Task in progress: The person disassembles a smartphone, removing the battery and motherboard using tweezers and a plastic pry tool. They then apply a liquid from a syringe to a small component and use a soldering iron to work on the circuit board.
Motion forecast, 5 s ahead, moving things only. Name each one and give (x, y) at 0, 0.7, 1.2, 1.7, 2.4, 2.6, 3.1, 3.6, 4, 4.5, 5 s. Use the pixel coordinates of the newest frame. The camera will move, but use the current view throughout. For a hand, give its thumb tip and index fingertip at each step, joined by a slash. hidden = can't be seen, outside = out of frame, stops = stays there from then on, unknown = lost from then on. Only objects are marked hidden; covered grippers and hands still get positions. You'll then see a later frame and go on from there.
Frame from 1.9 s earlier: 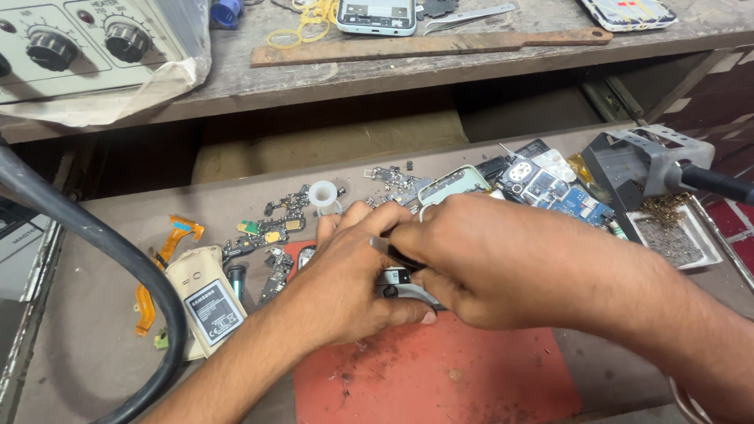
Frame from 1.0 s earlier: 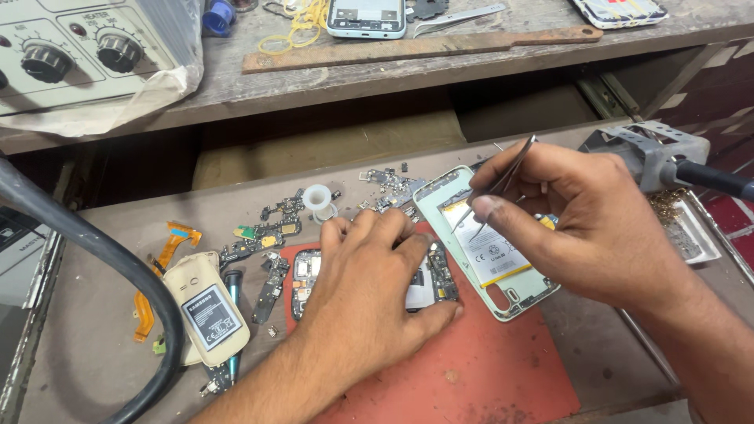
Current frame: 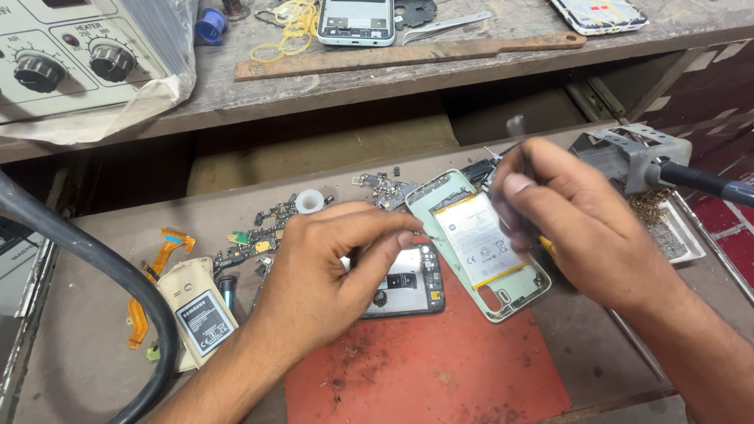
metal tweezers: (524, 159) (528, 204) (526, 206) (534, 175) (514, 161) (513, 183) (435, 283) (424, 292) (431, 289) (504, 285) (498, 307)
opened black smartphone chassis: (395, 285) (395, 285) (395, 285) (395, 285) (395, 285) (395, 285) (361, 289) (361, 284) (363, 281) (405, 246) (410, 250)
narrow black charging circuit board: (418, 239) (444, 238) (441, 238) (477, 216) (470, 219) stops
phone motherboard with silver shields: hidden hidden hidden hidden hidden hidden hidden (312, 293) (309, 288) (348, 219) (357, 216)
left hand: (398, 240)/(414, 225) (408, 251)/(418, 233) (412, 258)/(418, 228) (415, 254)/(419, 227) (391, 242)/(407, 217) (353, 250)/(383, 221) (335, 332)/(346, 252) (335, 327)/(344, 253) (334, 320)/(336, 253) (359, 254)/(294, 195) (391, 270)/(292, 195)
right hand: (509, 181)/(493, 195) (484, 240)/(471, 223) (484, 233)/(471, 224) (500, 196)/(484, 186) (488, 177)/(488, 162) (490, 198)/(489, 183) (410, 315)/(382, 243) (422, 323)/(391, 207) (413, 327)/(398, 192) (448, 305)/(477, 194) (439, 309)/(487, 212)

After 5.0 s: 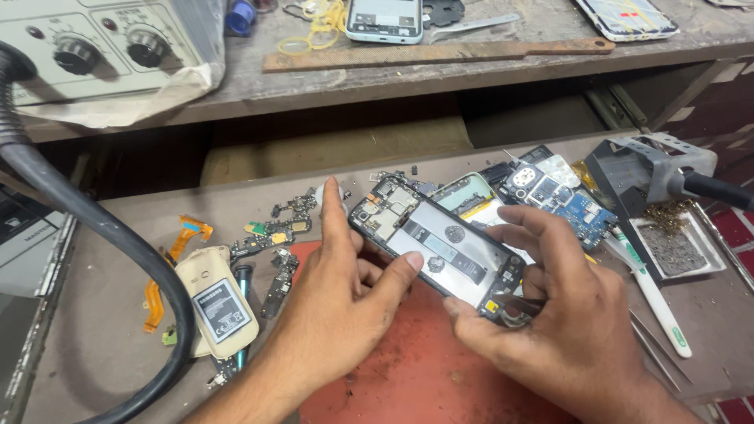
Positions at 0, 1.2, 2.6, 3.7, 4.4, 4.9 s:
metal tweezers: (518, 306) (496, 218) (570, 149) (507, 211) (508, 221) (509, 212)
opened black smartphone chassis: (436, 244) (420, 275) (413, 283) stops
phone motherboard with silver shields: (385, 207) (417, 212) (409, 223) stops
left hand: (410, 265)/(314, 186) (399, 247)/(404, 223) (405, 259)/(388, 189) (401, 260)/(384, 196) stops
right hand: (458, 306)/(511, 211) (453, 237)/(457, 191) (549, 160)/(505, 177) (493, 228)/(493, 208) (481, 229)/(485, 223) (488, 215)/(492, 211)

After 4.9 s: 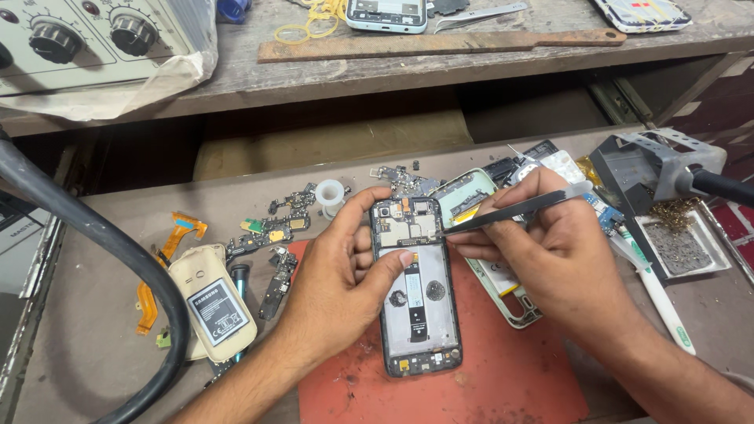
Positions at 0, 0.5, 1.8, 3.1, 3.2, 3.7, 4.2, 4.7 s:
metal tweezers: (515, 210) (519, 206) (483, 233) hidden hidden hidden hidden hidden
opened black smartphone chassis: (416, 286) (417, 289) (413, 293) (408, 307) stops
phone motherboard with silver shields: (408, 224) (413, 221) (423, 203) (435, 206) (435, 209) (444, 227) stops
left hand: (405, 256)/(390, 193) (404, 256)/(394, 195) (397, 244)/(394, 196) (421, 259)/(404, 178) (415, 253)/(406, 183) (407, 253)/(420, 196) (408, 251)/(421, 209) (407, 248)/(418, 216)
right hand: (493, 212)/(497, 208) (506, 209)/(505, 204) (469, 214)/(453, 192) (483, 232)/(473, 210) (477, 238)/(465, 219) (481, 220)/(466, 196) (481, 219)/(470, 201) (481, 224)/(470, 208)

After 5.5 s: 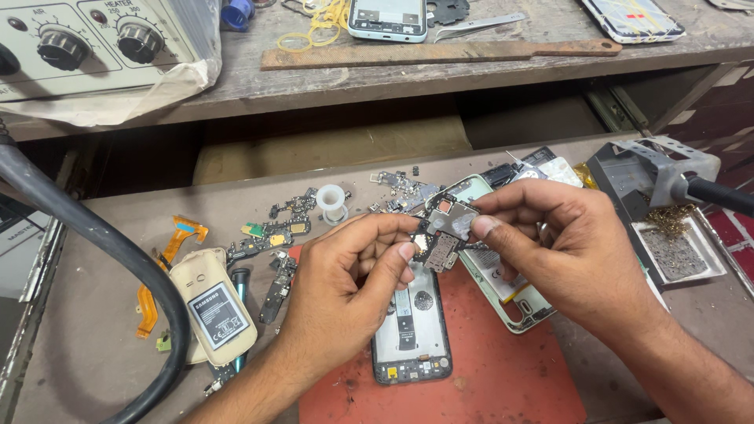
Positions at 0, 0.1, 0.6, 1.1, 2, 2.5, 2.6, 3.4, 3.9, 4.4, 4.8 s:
metal tweezers: hidden hidden hidden (507, 280) (493, 277) (507, 278) (523, 262) (548, 242) (533, 253) (549, 250) (547, 232)
phone motherboard with silver shields: (443, 233) (443, 233) (442, 240) (436, 239) (436, 248) (429, 234) (426, 231) (427, 231) (429, 233) (435, 237) (442, 236)
left hand: (406, 251)/(417, 227) (404, 251)/(415, 228) (420, 268)/(422, 246) (420, 271)/(420, 249) (413, 269)/(416, 255) (414, 264)/(412, 249) (408, 262)/(406, 246) (407, 258)/(408, 236) (405, 253)/(410, 228) (408, 258)/(412, 221) (414, 260)/(418, 220)
right hand: (483, 228)/(475, 212) (483, 229)/(475, 212) (472, 235)/(476, 201) (450, 256)/(466, 221) (455, 251)/(480, 236) (461, 255)/(481, 243) (472, 240)/(488, 211) (533, 233)/(509, 214) (535, 252)/(512, 224) (501, 232)/(496, 194) (482, 235)/(468, 209)

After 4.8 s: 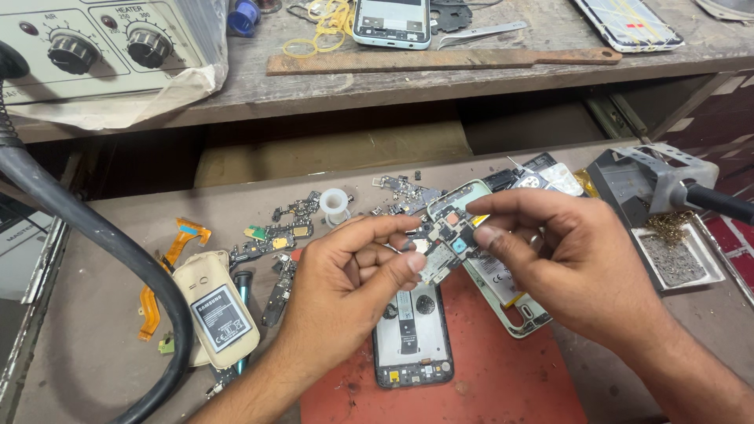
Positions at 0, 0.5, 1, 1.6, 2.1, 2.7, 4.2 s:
metal tweezers: (550, 238) (548, 215) (541, 233) (509, 299) (500, 307) (500, 305) (499, 300)
phone motherboard with silver shields: (445, 240) (436, 235) (420, 240) (414, 250) stops
left hand: (418, 264)/(422, 225) (422, 281)/(413, 224) (408, 277)/(397, 222) (404, 283)/(393, 234) stops
right hand: (485, 240)/(471, 214) (511, 226)/(496, 211) (577, 225)/(534, 220) (495, 303)/(507, 301) (481, 307)/(493, 302) (483, 306)/(492, 304) (484, 301)/(492, 299)

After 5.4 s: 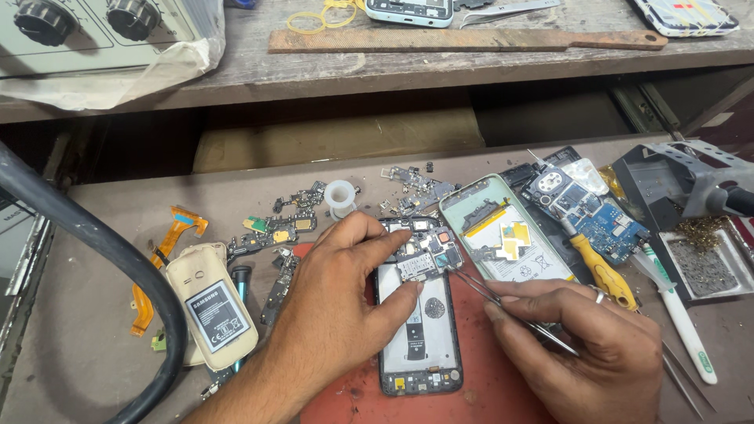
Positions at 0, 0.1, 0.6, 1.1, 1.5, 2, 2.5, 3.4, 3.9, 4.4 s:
right hand: (500, 312)/(509, 306) (503, 310)/(513, 307) (512, 312)/(521, 305) (507, 308)/(515, 304) (514, 307)/(523, 301) stops

